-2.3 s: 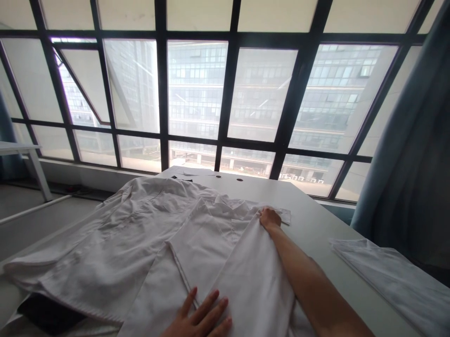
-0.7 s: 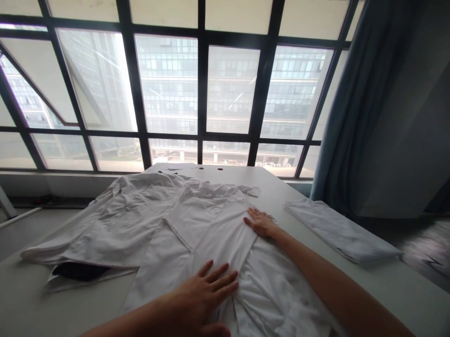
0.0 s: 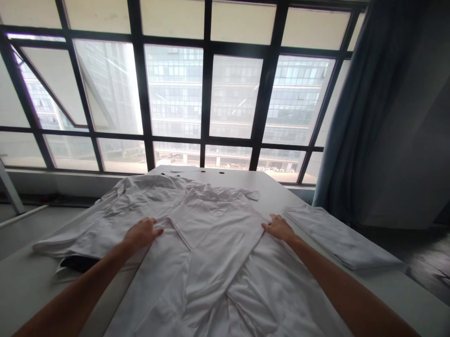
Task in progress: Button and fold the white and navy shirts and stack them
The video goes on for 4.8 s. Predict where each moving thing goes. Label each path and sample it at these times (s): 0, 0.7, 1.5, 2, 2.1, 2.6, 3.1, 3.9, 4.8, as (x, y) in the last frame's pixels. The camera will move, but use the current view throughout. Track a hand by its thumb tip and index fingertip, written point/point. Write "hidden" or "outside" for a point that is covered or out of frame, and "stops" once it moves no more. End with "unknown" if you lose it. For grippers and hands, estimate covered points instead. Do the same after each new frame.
white button-up shirt: (217, 257) (230, 277) (233, 277) (228, 277) (228, 278) (228, 278) (227, 276) (220, 247) (221, 246)
left hand: (166, 231)/(164, 227) (173, 259)/(163, 259) (227, 277)/(220, 289) (215, 283)/(224, 261) (217, 292)/(225, 264) outside/(234, 285) outside/(238, 327) (214, 218)/(209, 217) (220, 198)/(216, 204)
right hand: (263, 224)/(270, 216) (285, 249)/(286, 246) (261, 238)/(255, 228) (226, 256)/(222, 240) (225, 256)/(222, 241) (232, 274)/(232, 255) (234, 294)/(238, 289) (213, 297)/(211, 267) (216, 319)/(205, 273)

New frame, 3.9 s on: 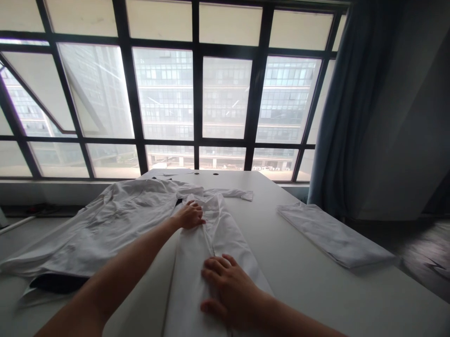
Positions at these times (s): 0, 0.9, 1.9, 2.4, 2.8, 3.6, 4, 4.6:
white button-up shirt: (210, 253) (212, 252) (218, 254) (218, 250) (214, 258) (212, 262) (210, 256) (208, 257)
left hand: (205, 222)/(200, 221) (211, 201)/(208, 206) (238, 217)/(230, 209) (234, 206)/(228, 200) (229, 236)/(225, 223) (224, 222)/(222, 213) (224, 222)/(222, 212) (225, 226)/(223, 216)
right hand: (199, 312)/(199, 276) outside/(190, 284) (201, 314)/(193, 283) (201, 316)/(193, 283) (196, 329)/(191, 281) outside outside/(147, 327) outside

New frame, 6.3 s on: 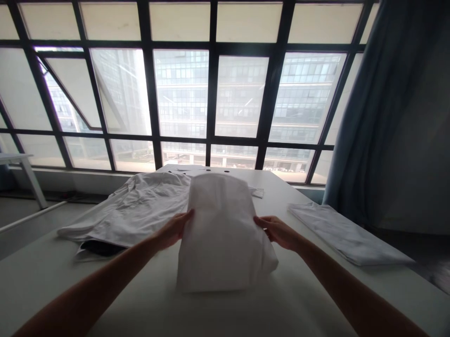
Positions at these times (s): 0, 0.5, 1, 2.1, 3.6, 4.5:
white button-up shirt: (222, 234) (221, 244) (220, 248) (227, 247) (226, 246) (236, 260)
left hand: (198, 212)/(199, 223) (201, 226)/(196, 232) (193, 245)/(187, 228) (213, 289)/(224, 256) (219, 221)/(216, 212) (245, 310)/(257, 288)
right hand: (251, 219)/(252, 231) (246, 229)/(254, 237) (262, 254)/(276, 270) (236, 272)/(239, 247) (233, 217)/(239, 209) unknown

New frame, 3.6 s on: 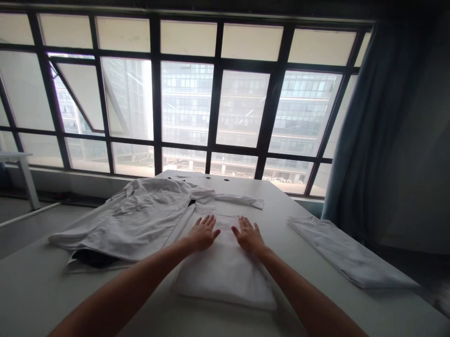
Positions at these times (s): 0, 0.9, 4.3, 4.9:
white button-up shirt: (225, 260) (236, 277) (336, 253) (336, 253)
white button-up shirt: (134, 217) (134, 217) (120, 209) (155, 222)
left hand: (219, 233)/(216, 223) outside/(259, 312) (152, 201)/(151, 201) (213, 222)/(213, 228)

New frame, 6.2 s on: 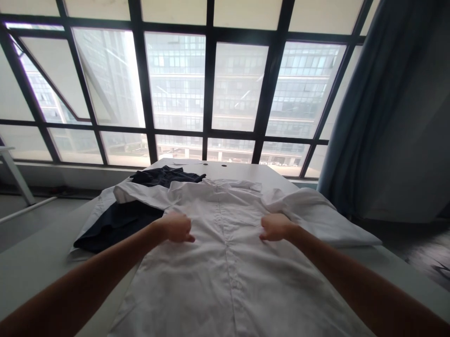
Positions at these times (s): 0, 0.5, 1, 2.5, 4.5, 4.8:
white button-up shirt: (226, 251) (226, 250) (225, 247) (225, 247) (224, 239) (222, 236)
left hand: (194, 240)/(186, 237) (218, 225)/(216, 223) (221, 219)/(216, 222) (229, 212)/(221, 223) (218, 210)/(219, 214) (219, 205)/(218, 208)
right hand: (256, 237)/(264, 233) (223, 222)/(228, 227) (223, 219)/(225, 222) (223, 220)/(222, 221) (217, 206)/(220, 205) (222, 202)/(224, 207)

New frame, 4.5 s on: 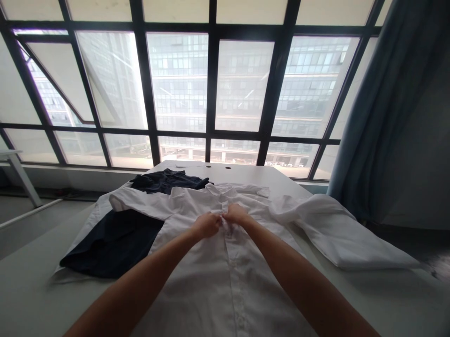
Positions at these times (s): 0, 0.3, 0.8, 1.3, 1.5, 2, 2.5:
left hand: (221, 222)/(223, 225) (222, 215)/(222, 217) (226, 216)/(223, 220) (225, 210)/(223, 216) stops

